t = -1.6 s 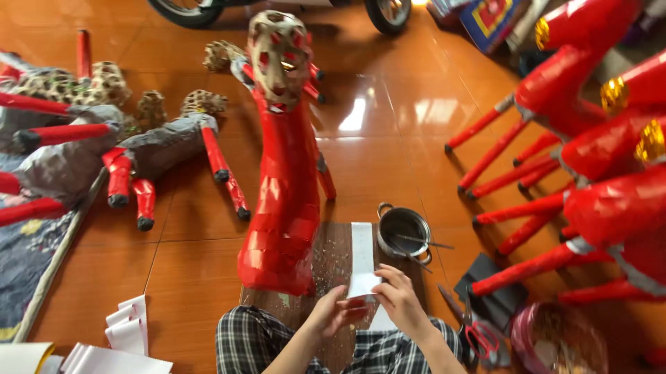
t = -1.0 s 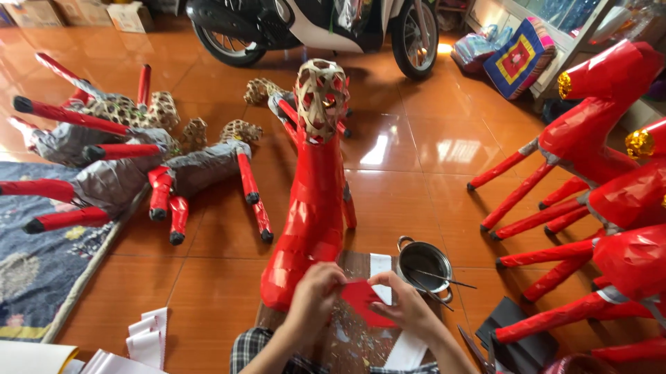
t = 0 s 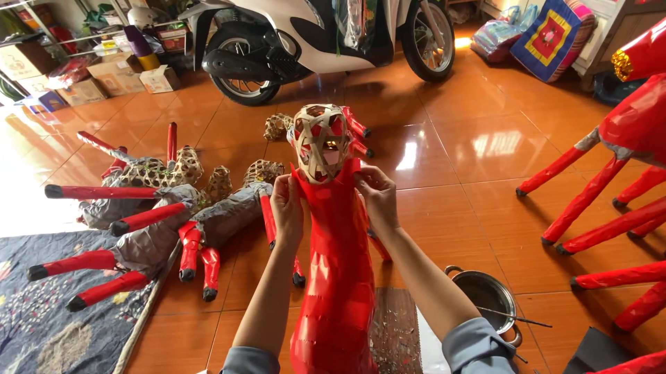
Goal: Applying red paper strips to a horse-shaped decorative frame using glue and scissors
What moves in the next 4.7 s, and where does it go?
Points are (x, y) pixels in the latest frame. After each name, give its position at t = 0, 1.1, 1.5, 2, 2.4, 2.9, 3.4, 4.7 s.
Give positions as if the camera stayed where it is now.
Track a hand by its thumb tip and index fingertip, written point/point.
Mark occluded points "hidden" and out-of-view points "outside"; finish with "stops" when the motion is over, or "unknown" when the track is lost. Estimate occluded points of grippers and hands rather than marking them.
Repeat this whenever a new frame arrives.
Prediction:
left hand: (289, 177)/(298, 181) (295, 175)/(304, 178) (294, 171)/(303, 175) (308, 168)/(307, 170) (314, 172)/(312, 169) (289, 184)/(303, 169) (289, 186)/(314, 176) (289, 187)/(300, 170)
right hand: (355, 176)/(354, 171) (358, 163)/(351, 156) (350, 167)/(356, 152) (350, 167)/(360, 151) (350, 175)/(352, 157) (351, 164)/(351, 156) (349, 152)/(351, 154) (352, 187)/(353, 167)

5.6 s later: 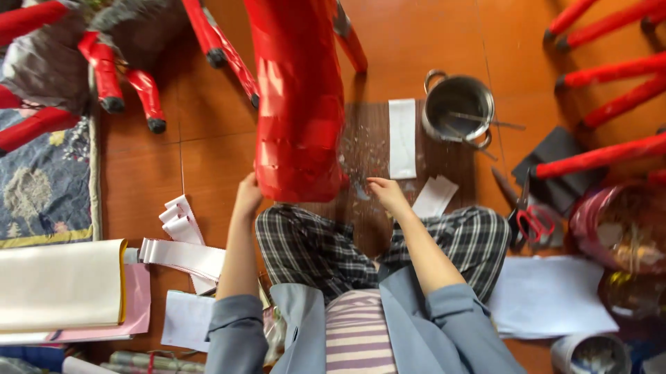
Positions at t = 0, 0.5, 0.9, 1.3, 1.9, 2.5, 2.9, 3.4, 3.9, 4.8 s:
left hand: (275, 182)/(270, 175) (313, 163)/(309, 157) (281, 154)/(278, 149) (309, 177)/(307, 173) (321, 219)/(321, 217) (343, 236)/(342, 233) (245, 245)/(232, 239) (213, 297)/(207, 287) (231, 259)/(211, 263) (195, 290)/(176, 287)
right hand: (367, 185)/(364, 178) (343, 186)/(344, 154) (347, 192)/(342, 158) (343, 194)/(343, 178) (385, 222)/(390, 221) (398, 214)/(400, 212) (394, 219)/(394, 215) (398, 223)/(399, 222) (400, 226)/(402, 225) (389, 229)/(389, 228)

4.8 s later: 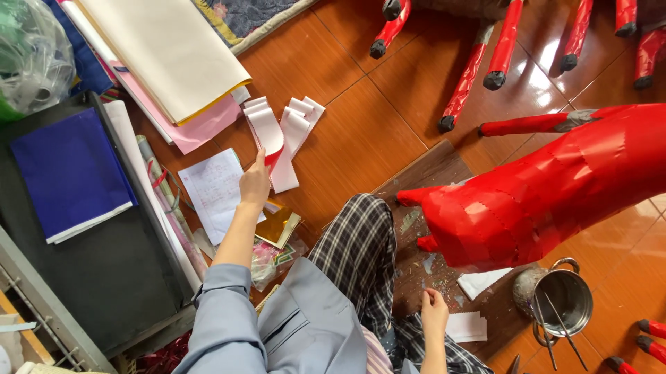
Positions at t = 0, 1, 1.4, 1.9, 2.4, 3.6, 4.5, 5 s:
long red paper strip with white back: (266, 133) (263, 126) (295, 156) (369, 209) (371, 208) (406, 326) (424, 284) (412, 275)
left hand: (268, 166)/(262, 149) (251, 139)/(258, 120) (311, 164)/(324, 156) (383, 230)/(390, 188) (380, 222)/(380, 215) (433, 223)/(440, 208) (462, 282)/(462, 288) (478, 295)/(492, 283)
right hand: (425, 293)/(423, 291) (419, 280)/(415, 276) (384, 241)/(380, 234) (393, 223)/(395, 224) (408, 229)/(406, 217) unknown

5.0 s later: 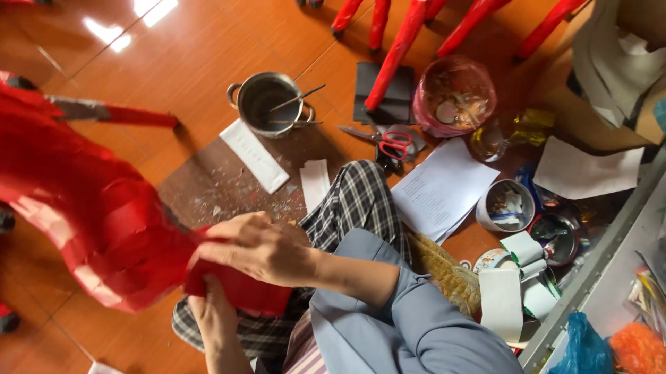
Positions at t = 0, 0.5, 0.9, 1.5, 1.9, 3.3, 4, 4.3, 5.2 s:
long red paper strip with white back: (237, 285) (251, 247) (240, 219) (248, 232) (266, 231) (261, 279) (271, 295) (270, 295) (266, 211)
red-handled scissors: (381, 140) (381, 140) (381, 140) (381, 140) (381, 140) (332, 250) (318, 266) (318, 262) (306, 243)
left hand: (208, 270)/(202, 247) (283, 265)/(286, 254) (262, 248)/(278, 238) (236, 227)/(266, 214) (263, 222)/(273, 216) (235, 250)/(262, 227) (283, 266)/(301, 269) (280, 267)/(298, 269) (255, 241)/(272, 231)
right hand: (221, 255)/(205, 250) (221, 198)/(215, 205) (222, 138)/(214, 144) (275, 267)/(270, 269) (291, 247)/(303, 259) (353, 261)/(340, 264) (326, 266)/(329, 279) (324, 271)/(332, 276) (299, 236)/(290, 225)

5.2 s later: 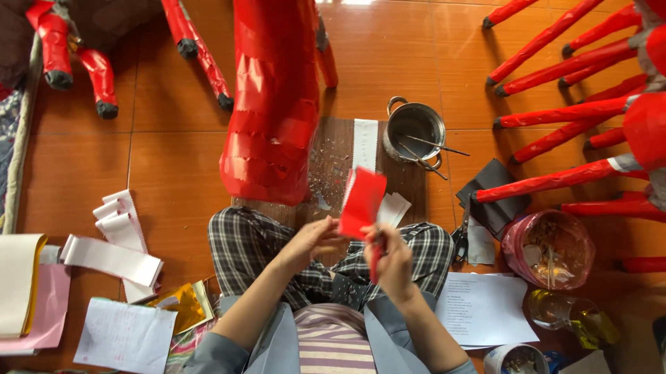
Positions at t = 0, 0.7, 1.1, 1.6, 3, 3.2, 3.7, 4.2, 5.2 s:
long red paper strip with white back: (362, 204) (335, 225) (331, 225) (334, 246) (335, 241) (339, 240) (343, 230) (395, 232) (437, 195)
cut red paper piece with white back: hidden hidden hidden hidden hidden hidden hidden (385, 230) (324, 213)
red-handled scissors: (376, 255) (378, 284) (395, 276) (388, 275) (472, 258) stops
left hand: (331, 216)/(343, 219) (342, 223)/(350, 223) (337, 227)/(345, 225) (334, 248)/(342, 251) (341, 224)/(349, 245) (338, 213)/(357, 236) (357, 216)/(355, 223) (378, 239)/(371, 237) (321, 217)/(321, 210)
right hand: (366, 243)/(372, 231) (363, 287)/(360, 271) (414, 292)/(378, 285) (400, 282)/(376, 284) (401, 220)/(407, 214) (370, 236)/(372, 238) (371, 248)/(366, 245) (424, 217)/(415, 229) (455, 183)/(466, 168)

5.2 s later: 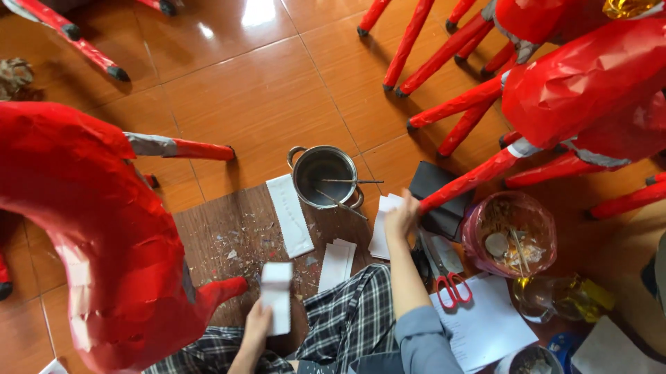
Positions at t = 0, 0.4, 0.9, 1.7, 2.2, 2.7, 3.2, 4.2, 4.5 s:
cut red paper piece with white back: (276, 297) (264, 303) (278, 307) (276, 319) (274, 296) (273, 284) (289, 286) (286, 297) (284, 297)
thin glue brush: (341, 205) (341, 205) (341, 205) (318, 218) (313, 222) (305, 292) (278, 292) (284, 310) (277, 294)
left hand: (272, 305)/(273, 294) (262, 312)/(265, 308) (273, 311)/(280, 306) (269, 322)/(275, 306) (270, 308)/(269, 294) (273, 296)/(269, 281) (290, 301)/(286, 291) (278, 313)/(282, 312) (280, 313)/(282, 312)
right hand: (397, 209)/(402, 190) (376, 196)/(376, 175) (299, 303)/(289, 308) (336, 247)/(328, 229) (318, 239)/(310, 237) (307, 302)/(299, 290) (302, 323)/(289, 303) (305, 349)/(293, 323) (298, 324)/(285, 304)

